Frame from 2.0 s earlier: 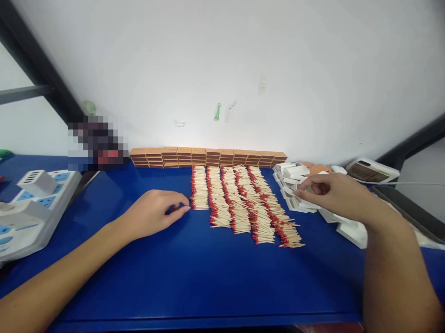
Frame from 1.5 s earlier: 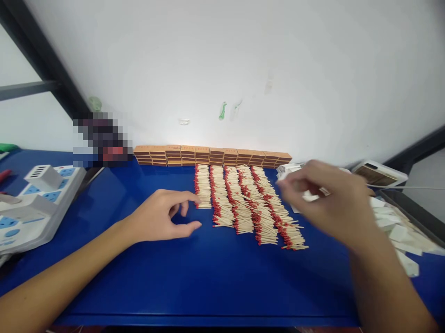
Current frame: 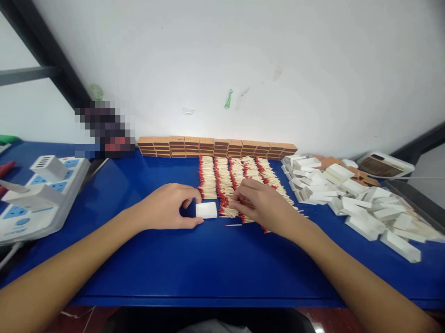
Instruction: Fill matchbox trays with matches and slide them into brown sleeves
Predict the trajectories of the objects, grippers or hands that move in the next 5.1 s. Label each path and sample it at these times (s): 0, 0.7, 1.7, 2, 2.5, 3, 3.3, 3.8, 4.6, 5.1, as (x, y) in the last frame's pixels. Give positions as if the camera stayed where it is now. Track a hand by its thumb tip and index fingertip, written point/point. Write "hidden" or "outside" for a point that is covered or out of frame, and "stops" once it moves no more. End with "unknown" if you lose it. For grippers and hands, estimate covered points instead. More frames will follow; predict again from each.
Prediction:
small bunch of red-tipped matches: hidden (230, 212) (230, 212) (231, 209) (222, 207) (213, 212) (212, 215) (205, 208) hidden hidden
single red-tipped match: (234, 225) (234, 225) (234, 225) (234, 225) hidden hidden hidden (233, 225) (211, 206) hidden
left hand: (202, 220)/(197, 209) (202, 217)/(198, 208) (201, 219)/(197, 212) (200, 218)/(197, 210) (206, 220)/(202, 210) (206, 219)/(202, 209) (206, 218)/(203, 208) (199, 212)/(197, 204) stops
right hand: (231, 203)/(240, 205) (225, 196)/(227, 200) (227, 211)/(231, 212) (227, 207)/(228, 212) (215, 205)/(217, 208) (211, 209)/(213, 213) (214, 203)/(213, 204) (236, 223)/(238, 227) (221, 203)/(222, 207) (232, 216)/(233, 221)

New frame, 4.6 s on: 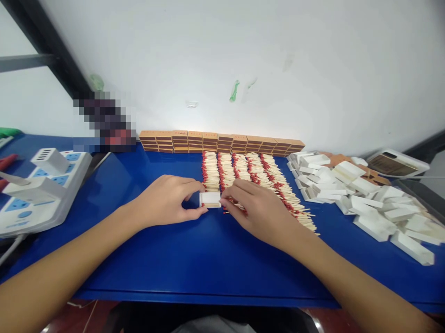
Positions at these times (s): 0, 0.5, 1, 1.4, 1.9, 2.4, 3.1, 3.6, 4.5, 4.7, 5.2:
white matchbox tray: (210, 200) (207, 200) (207, 200) (212, 206) (215, 207) (214, 202) (218, 201) (217, 198) (218, 202) (219, 206) (220, 212)
small bunch of red-tipped matches: hidden (233, 214) (232, 216) (223, 203) (219, 205) (217, 203) (221, 203) (220, 200) hidden hidden hidden
left hand: (203, 206)/(201, 198) (201, 207)/(199, 200) (201, 206)/(199, 200) (206, 212)/(205, 203) (210, 213)/(204, 205) (209, 210)/(210, 198) (213, 207)/(212, 193) (212, 207)/(210, 190) (213, 210)/(214, 195) (213, 214)/(214, 198) (216, 220)/(211, 211)
right hand: (224, 199)/(225, 203) (235, 213)/(236, 218) (238, 212)/(243, 219) (228, 201)/(230, 205) (226, 201)/(228, 206) (233, 198)/(237, 204) (241, 190)/(235, 187) (239, 198)/(232, 199) (233, 204)/(231, 207) (231, 205)/(229, 204) (227, 211)/(227, 211)

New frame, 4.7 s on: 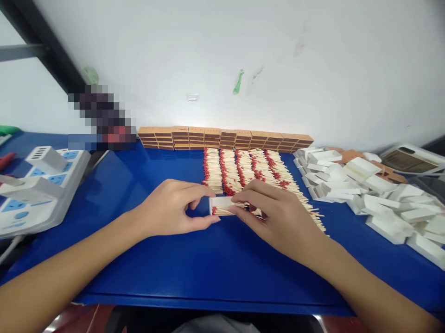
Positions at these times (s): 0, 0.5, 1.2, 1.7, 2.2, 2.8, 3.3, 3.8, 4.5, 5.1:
white matchbox tray: (222, 206) (223, 213) (221, 211) (221, 210) (217, 198) (222, 205) (214, 197) (216, 199) (223, 205) (223, 207)
single red-tipped match: hidden (238, 211) (227, 197) (227, 244) (226, 243) (226, 205) hidden hidden hidden hidden
small bunch of red-tipped matches: hidden hidden hidden hidden hidden hidden (238, 196) (240, 191) (227, 201) (225, 204)
left hand: (216, 215)/(216, 198) (219, 222)/(213, 211) (217, 220)/(213, 210) (216, 220)/(216, 207) (210, 208)/(214, 191) (214, 214)/(218, 196) (208, 206)/(210, 194) (209, 209)/(213, 196) (220, 215)/(221, 197) (220, 216)/(220, 199)
right hand: (235, 206)/(233, 205) (230, 212)/(230, 211) (237, 212)/(223, 216) (237, 220)/(232, 226) (229, 247)/(233, 249) (238, 197)/(234, 199) (239, 196)/(242, 199) (243, 191)/(245, 195) (230, 202)/(228, 205) (229, 203)/(227, 207)

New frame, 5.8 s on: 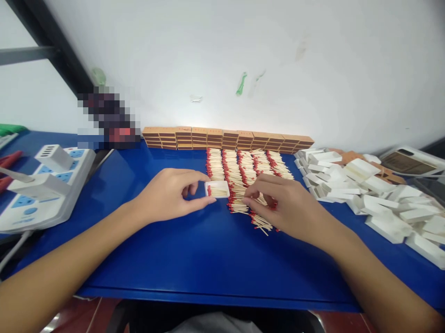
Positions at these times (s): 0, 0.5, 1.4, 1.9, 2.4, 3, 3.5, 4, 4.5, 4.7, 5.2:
white matchbox tray: (217, 190) (216, 191) (217, 192) (224, 202) (228, 208) (228, 207) (229, 208) (228, 208) stops
small bunch of red-tipped matches: (239, 209) (239, 212) (238, 214) (236, 201) (231, 204) (229, 205) (229, 206) hidden hidden hidden hidden
left hand: (213, 199)/(210, 184) (212, 200)/(211, 186) (212, 201)/(212, 189) (220, 212)/(221, 196) (225, 217)/(223, 203) (225, 217)/(221, 206) (225, 217)/(221, 205) (225, 217)/(222, 203) (225, 217)/(222, 205) (225, 216)/(222, 203) (225, 215)/(225, 198)
right hand: (247, 198)/(249, 203) (242, 211)/(244, 215) (240, 212)/(247, 220) (242, 201)/(245, 206) (236, 202)/(238, 207) (236, 204)/(236, 209) (237, 203)/(237, 208) (236, 204)/(233, 205) (241, 207)/(237, 212) (239, 206)/(235, 209) (238, 204)/(242, 207)

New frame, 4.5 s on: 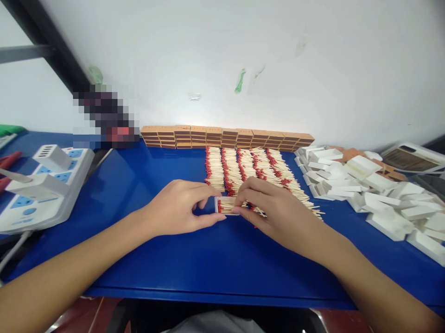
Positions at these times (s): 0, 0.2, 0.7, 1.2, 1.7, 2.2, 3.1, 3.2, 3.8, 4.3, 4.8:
white matchbox tray: (227, 205) (227, 205) (227, 203) (227, 197) (221, 188) (214, 190) (222, 200) (227, 204) (222, 204) (226, 203) (227, 203)
small bunch of red-tipped matches: hidden hidden hidden hidden (238, 206) (236, 209) (240, 196) (232, 197) (227, 200) stops
left hand: (224, 216)/(220, 203) (224, 215)/(221, 202) (223, 214)/(224, 197) (223, 208)/(223, 192) (217, 197)/(215, 186) (212, 198)/(208, 188) (219, 209)/(220, 194) (224, 213)/(223, 197) (217, 213)/(218, 199) (221, 215)/(219, 199) (221, 214)/(221, 198)
right hand: (239, 205)/(236, 210) (238, 204)/(234, 207) (236, 202)/(241, 206) (241, 198)/(243, 204) (251, 190)/(249, 194) (239, 207)/(243, 212) (245, 193)/(247, 197) (239, 197)/(241, 201) (234, 197)/(235, 202) (232, 200)/(232, 202) (235, 198)/(233, 202)

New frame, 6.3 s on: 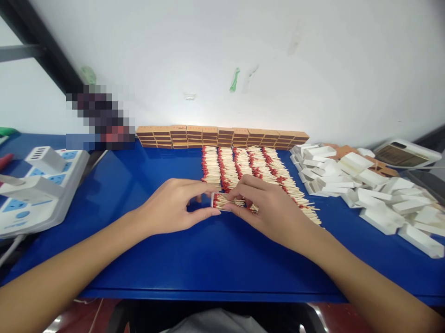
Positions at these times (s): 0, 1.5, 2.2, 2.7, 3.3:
white matchbox tray: (223, 202) (212, 181) (220, 192) (226, 207) (225, 204)
left hand: (218, 212)/(219, 193) (210, 190)/(208, 181) (215, 201)/(214, 186) (222, 220)/(219, 201) (221, 216)/(220, 197)
right hand: (228, 203)/(229, 204) (239, 188)/(233, 187) (240, 190)/(232, 192) (233, 200)/(232, 203) (229, 203)/(229, 208)

